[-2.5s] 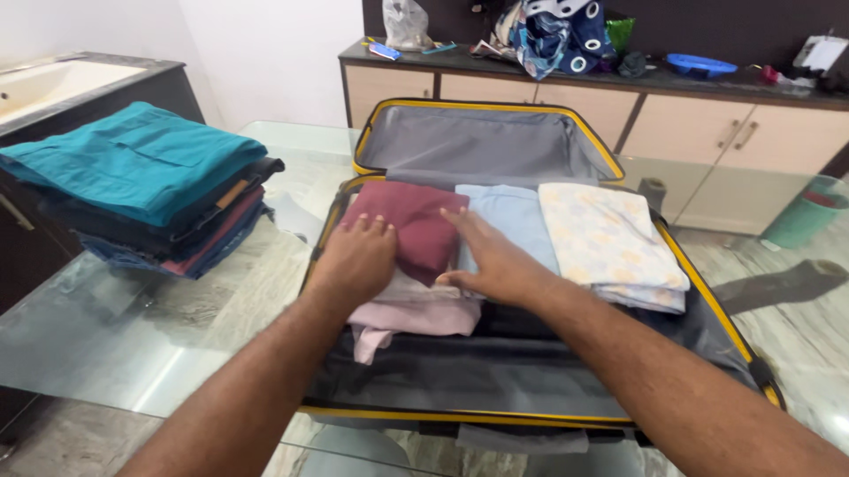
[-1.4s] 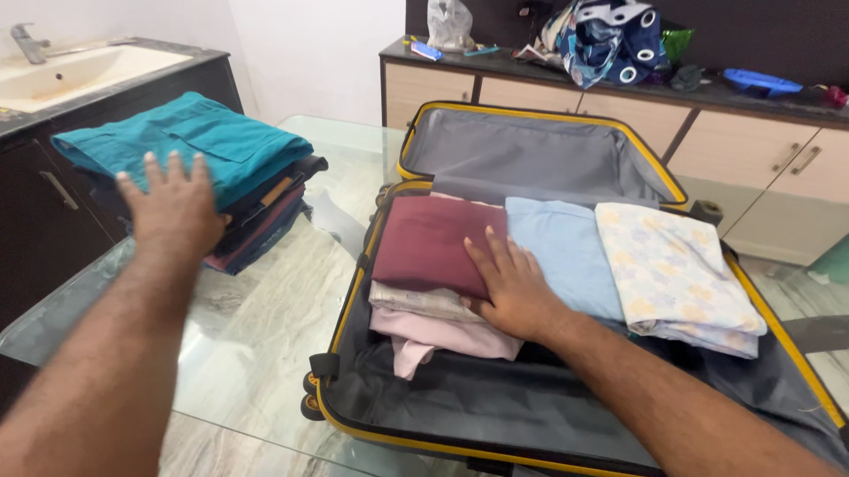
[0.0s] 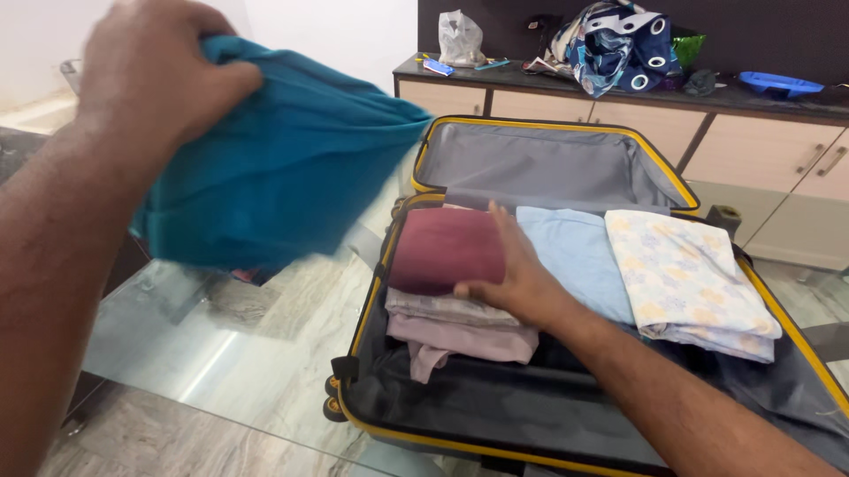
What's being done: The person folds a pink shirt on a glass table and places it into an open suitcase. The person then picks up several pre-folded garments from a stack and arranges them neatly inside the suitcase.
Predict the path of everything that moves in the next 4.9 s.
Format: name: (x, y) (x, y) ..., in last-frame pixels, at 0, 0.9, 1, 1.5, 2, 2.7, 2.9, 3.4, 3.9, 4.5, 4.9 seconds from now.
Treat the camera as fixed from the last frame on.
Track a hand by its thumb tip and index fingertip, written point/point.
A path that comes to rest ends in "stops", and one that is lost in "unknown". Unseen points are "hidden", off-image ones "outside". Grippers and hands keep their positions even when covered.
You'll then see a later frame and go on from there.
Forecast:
teal folded garment: (272, 159) (475, 290) (483, 269) (429, 247) (477, 310) (473, 369) (446, 402) (474, 417) (463, 405) stops
left hand: (248, 78)/(224, 36) (393, 223)/(420, 232) (394, 213)/(424, 218) (365, 232)/(416, 209) (377, 261)/(408, 259) (391, 346)/(407, 300) (419, 387)/(428, 338) (416, 433)/(426, 394) (384, 357)/(394, 335) (211, 227)/(202, 243) (210, 188)/(192, 216)
right hand: (460, 292)/(490, 209) (522, 233)/(515, 227) (525, 210)/(521, 196) (434, 304)/(419, 227) (508, 342)/(460, 300) (517, 387)/(481, 351) (485, 418)/(453, 387) (531, 463)/(461, 395) (486, 441)/(444, 391) (431, 289)/(431, 266) (424, 307)/(427, 264)

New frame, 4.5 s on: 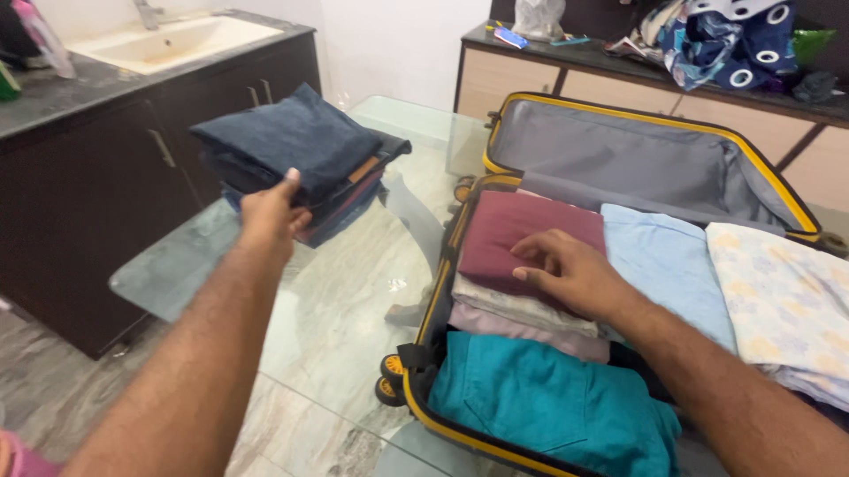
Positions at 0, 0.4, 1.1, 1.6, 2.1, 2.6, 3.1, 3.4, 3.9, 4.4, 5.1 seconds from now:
dark blue jeans: (289, 140) (290, 137) (326, 102) (524, 249) (518, 295) (555, 333) (554, 383) (559, 395) (524, 364) stops
left hand: (293, 173)/(279, 188) (297, 133)/(273, 159) (299, 100)/(308, 111) (456, 260)/(465, 228) (447, 277)/(449, 250) (475, 294)/(482, 251) (441, 316)/(477, 324) (560, 373)/(569, 317) (533, 433)/(536, 331) (530, 432)/(526, 310) (518, 401)/(494, 287)
right hand: (517, 276)/(517, 251) (506, 293)/(513, 248) (499, 303)/(505, 254) (620, 226)/(549, 232) (589, 275)/(562, 268) (619, 327)/(605, 302) (673, 397)/(612, 378) (612, 373)/(587, 343) (562, 461)/(530, 361) (557, 445)/(527, 348) (552, 423)/(519, 330)

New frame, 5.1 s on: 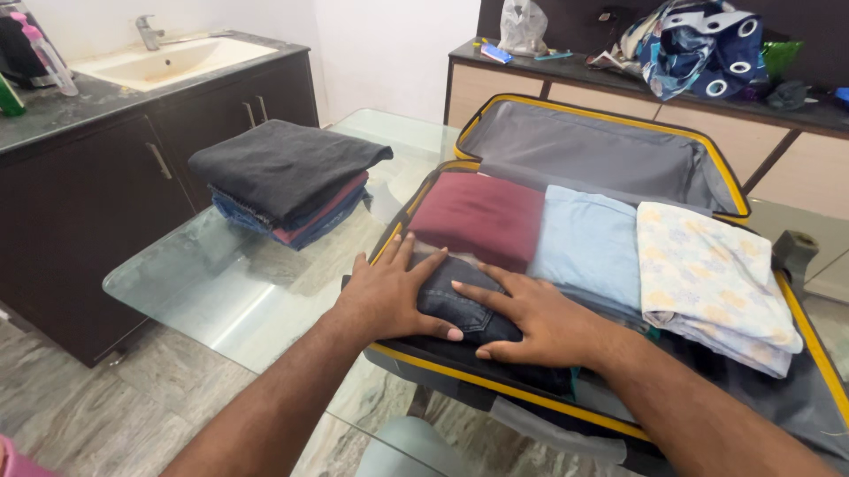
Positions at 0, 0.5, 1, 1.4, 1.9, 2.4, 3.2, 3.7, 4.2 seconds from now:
dark gray jeans: (285, 166) (285, 166) (285, 166) (289, 140) (291, 140) (301, 123) (573, 116) (643, 273) (693, 380)
left hand: (457, 344)/(442, 252) (335, 221)/(315, 182) (316, 205)/(291, 155) (307, 185)/(286, 170) (305, 202)/(289, 156) (271, 130)/(268, 132) (427, 140)/(447, 135) (552, 239)/(565, 193) (586, 319)/(599, 322)
right hand: (484, 360)/(459, 284) (494, 337)/(480, 284) (493, 358)/(471, 304) (487, 349)/(473, 292) (494, 367)/(458, 312) (493, 368)/(463, 310) (622, 189)/(589, 176) (708, 292)/(687, 257) (751, 371)/(726, 360)

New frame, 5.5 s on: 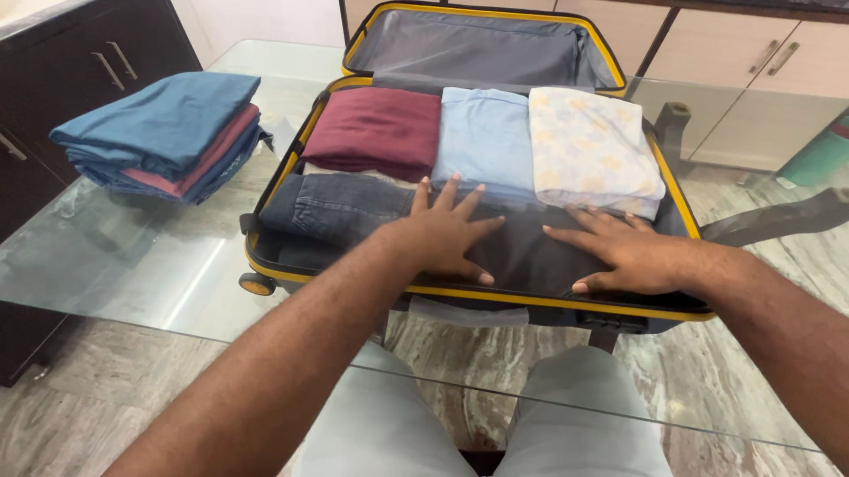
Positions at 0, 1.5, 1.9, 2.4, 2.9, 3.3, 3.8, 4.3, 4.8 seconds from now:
steel blue folded garment: (159, 122) (150, 96) (153, 90) (156, 90) (166, 69) (205, 30) (390, 55) (451, 158) (500, 193)
left hand: (486, 283)/(501, 221) (176, 156)/(164, 120) (175, 149)/(155, 108) (141, 138)/(135, 103) (106, 70)/(102, 60) outside (294, 27)/(301, 0) (328, 84)/(374, 100) (409, 189)/(422, 119)
right hand: (577, 291)/(549, 232) (416, 214)/(394, 177) (420, 217)/(401, 179) (419, 219)/(399, 181) (416, 218)/(396, 181) (428, 154)/(417, 129) (499, 44)/(462, 54) (539, 129)/(528, 118) (558, 201)/(562, 125)

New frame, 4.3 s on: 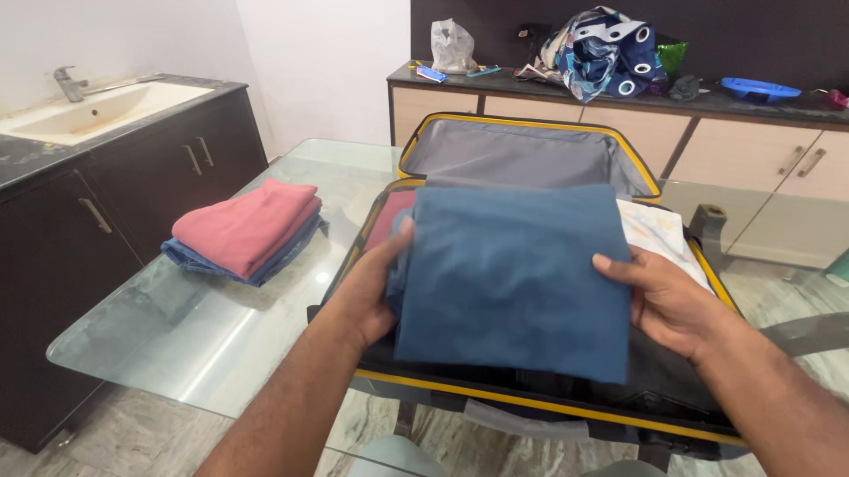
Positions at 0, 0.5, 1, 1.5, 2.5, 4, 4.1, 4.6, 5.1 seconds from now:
steel blue folded garment: (511, 278) (558, 315) (656, 349) (660, 349) (670, 327) stops
pink folded shirt: (248, 225) (248, 225) (248, 225) (248, 225) (248, 225) (247, 219) (246, 218) (246, 199) (383, 134)
left hand: (407, 218)/(441, 226) (475, 314)/(486, 244) (574, 359)/(571, 283) (603, 414)/(618, 307) (408, 288)/(388, 272) (239, 243)/(232, 258) (243, 244)/(233, 259) (248, 208)/(237, 209) (325, 140)/(336, 130)
right hand: (599, 257)/(583, 242) (625, 332)/(619, 252) (726, 389)/(725, 299) (683, 395)/(673, 289) (679, 366)/(663, 280) (510, 319)/(491, 288) (510, 319)/(491, 288) (509, 322)/(491, 290) (517, 286)/(502, 261)

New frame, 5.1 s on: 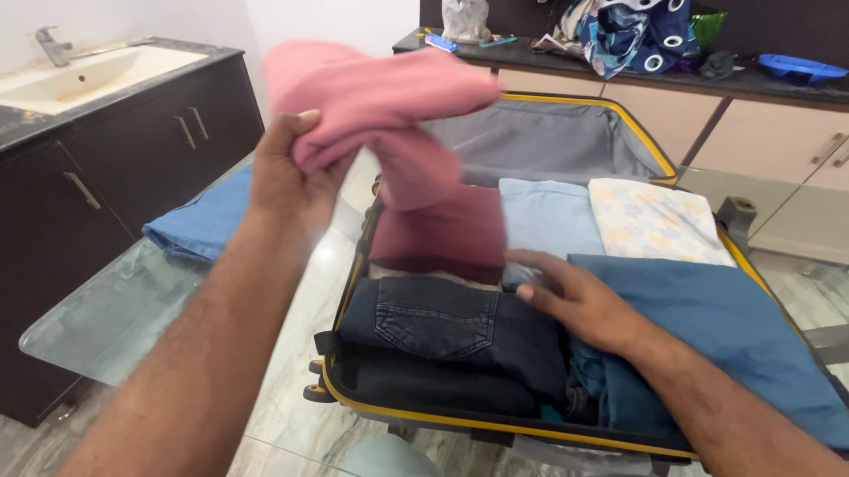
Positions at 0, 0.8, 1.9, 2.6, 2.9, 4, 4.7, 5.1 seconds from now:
pink folded shirt: (378, 113) (518, 248) (474, 217) (462, 221) (464, 218) (480, 221) (480, 213) (530, 219)
left hand: (309, 118)/(324, 106) (435, 263)/(440, 232) (473, 229)/(458, 182) (462, 229)/(448, 193) (461, 231)/(447, 193) (442, 265)/(424, 193) (433, 210)/(421, 176) (483, 220)/(471, 195)
right hand: (526, 291)/(509, 260) (584, 242)/(557, 234) (484, 229)/(485, 186) (476, 228)/(478, 194) (477, 238)/(477, 198) (523, 214)/(538, 197) (519, 208)/(537, 181) (564, 213)/(580, 195)

